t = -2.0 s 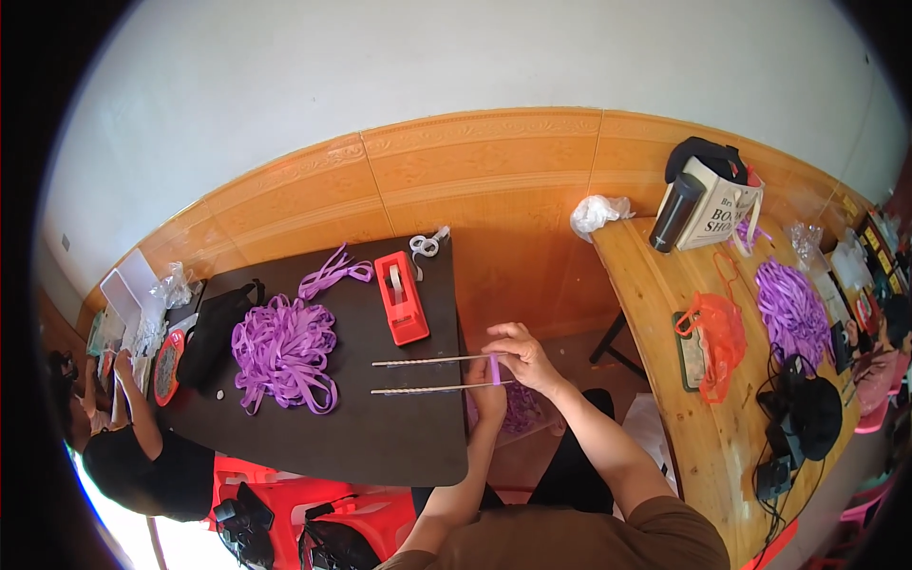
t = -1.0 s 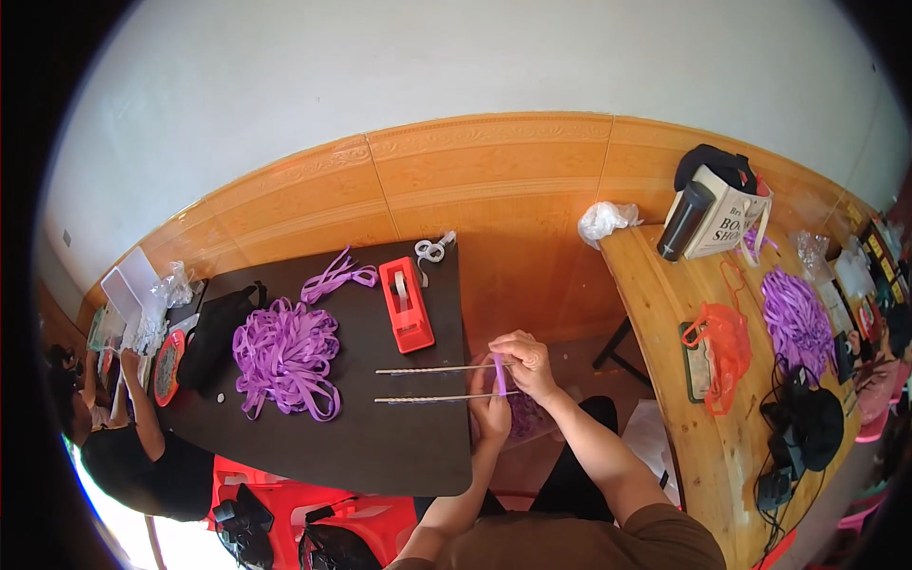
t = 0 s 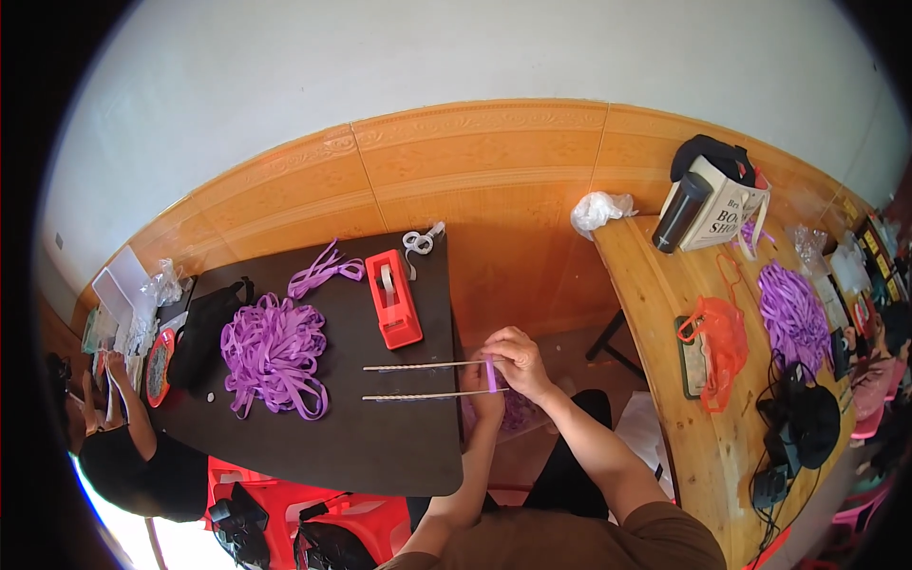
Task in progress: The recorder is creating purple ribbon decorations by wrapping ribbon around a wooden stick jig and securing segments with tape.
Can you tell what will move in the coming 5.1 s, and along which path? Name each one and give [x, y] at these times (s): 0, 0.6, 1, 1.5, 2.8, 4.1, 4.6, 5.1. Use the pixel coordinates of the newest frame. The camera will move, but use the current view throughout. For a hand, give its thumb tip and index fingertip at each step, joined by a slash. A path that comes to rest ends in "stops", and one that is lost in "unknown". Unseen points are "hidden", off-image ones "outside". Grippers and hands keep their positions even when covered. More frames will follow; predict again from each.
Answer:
purple ribbon loop: [490, 375] [489, 375] [488, 374] [491, 375] [491, 376] [495, 404] [492, 352] [494, 364]
left hand: [489, 355]/[494, 351] [492, 354]/[490, 346] [490, 355]/[489, 348] [494, 364]/[492, 355] [493, 379]/[494, 372] [505, 460]/[521, 458] [506, 420]/[513, 414] [490, 368]/[481, 353]
right hand: [491, 356]/[488, 350] [494, 357]/[496, 355] [495, 359]/[497, 359] [495, 364]/[495, 362] [493, 399]/[493, 398] [498, 417]/[494, 408] [483, 334]/[486, 344] [486, 340]/[488, 346]

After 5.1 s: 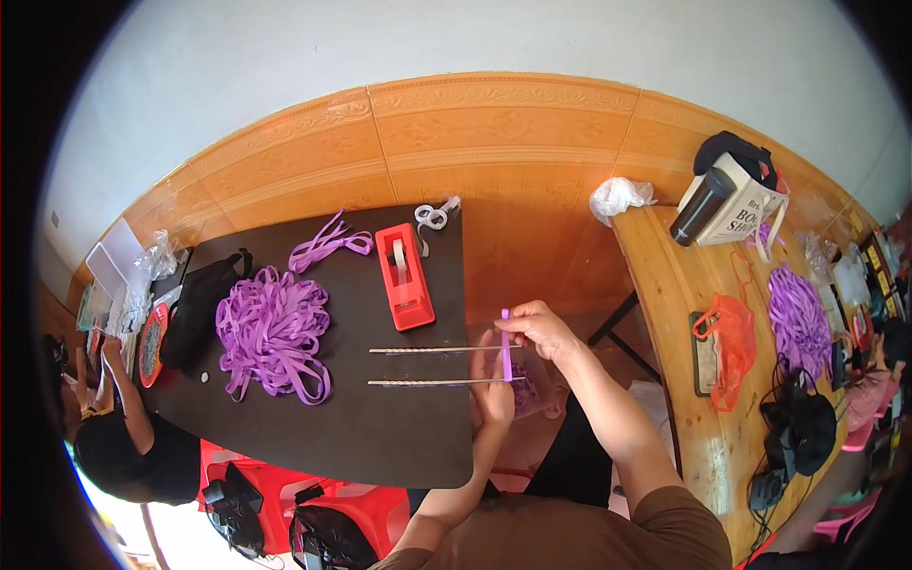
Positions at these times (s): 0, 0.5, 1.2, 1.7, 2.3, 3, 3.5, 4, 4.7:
purple ribbon loop: [506, 349] [503, 362] [505, 359] [505, 365] [507, 368] [508, 358] [508, 351] [508, 358] [507, 368]
piece of clear tape: hidden hidden hidden hidden hidden hidden [413, 295] [432, 316] [507, 350]
left hand: [502, 354]/[493, 337] [508, 368]/[511, 362] [501, 377]/[512, 369] [494, 387]/[509, 383] [474, 382]/[515, 375] [479, 384]/[513, 370] [489, 389]/[515, 378] [486, 382]/[514, 374] [478, 373]/[507, 380]
right hand: [499, 323]/[501, 330] [513, 372]/[505, 368] [508, 389]/[503, 391] [510, 389]/[506, 399] [522, 349]/[519, 353] [407, 277]/[410, 283] [417, 309]/[423, 318] [435, 313]/[441, 316] [515, 363]/[523, 362]

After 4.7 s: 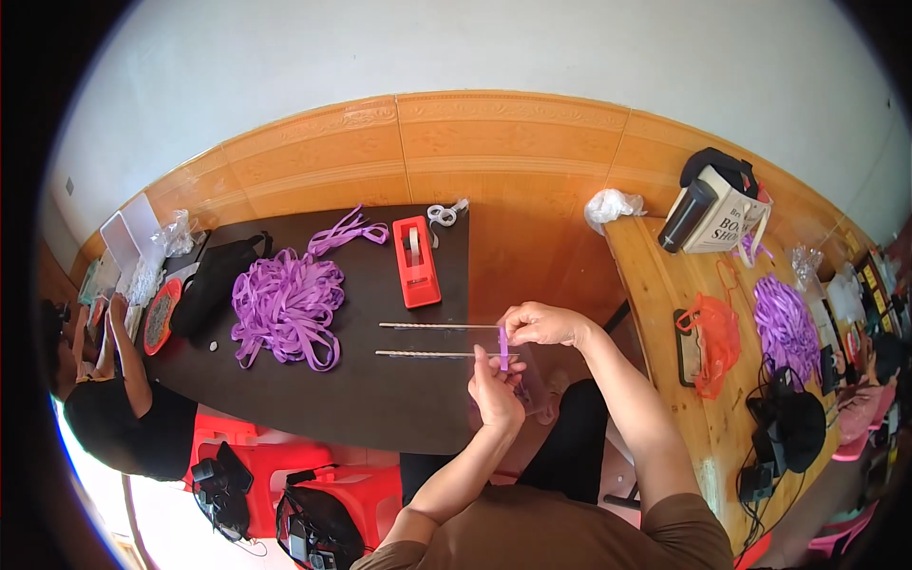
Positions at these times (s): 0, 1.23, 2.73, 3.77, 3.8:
left hand: [476, 350]/[503, 360] [493, 340]/[500, 347] [494, 346]/[501, 351] [504, 350]/[505, 351] [504, 351]/[505, 351]
right hand: [510, 345]/[518, 345] [491, 325]/[512, 341] [504, 344]/[500, 346] [509, 310]/[502, 308] [505, 315]/[497, 315]

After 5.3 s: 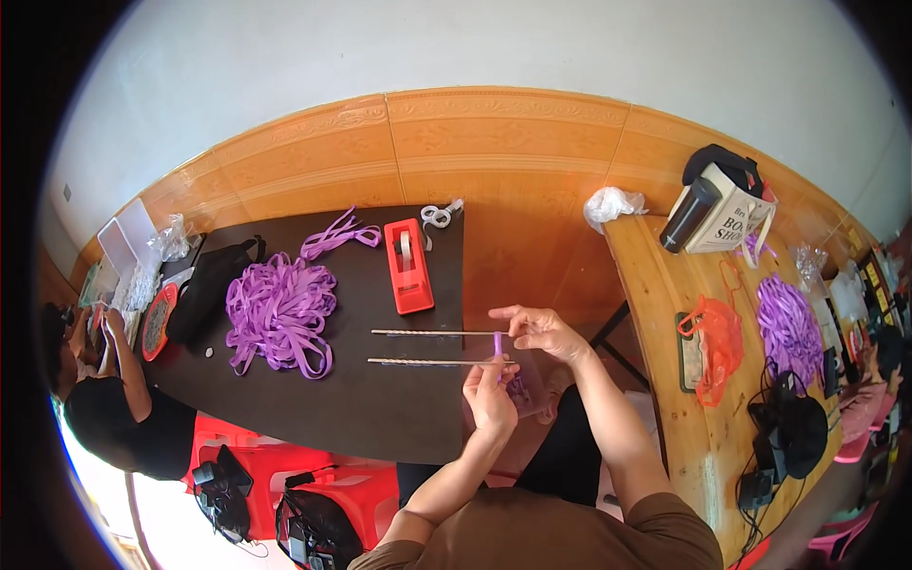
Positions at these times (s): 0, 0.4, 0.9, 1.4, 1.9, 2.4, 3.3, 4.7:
purple ribbon loop: hidden hidden hidden [309, 354] [327, 359] [501, 387] [504, 342] [522, 349]
long purple ribbon strand: hidden hidden hidden hidden [311, 345] [353, 366] stops
left hand: [496, 360]/[501, 361] [498, 362]/[503, 365] [563, 453]/[569, 451] [379, 392]/[379, 383] [382, 389]/[381, 382] [518, 486]/[519, 482] [504, 383]/[512, 374] [518, 356]/[529, 355]
right hand: [516, 348]/[515, 342] [497, 352]/[494, 344] [499, 346]/[500, 331] [525, 370]/[526, 358] [538, 364]/[536, 360] [527, 415]/[521, 413] [499, 308]/[495, 304] [504, 333]/[503, 332]

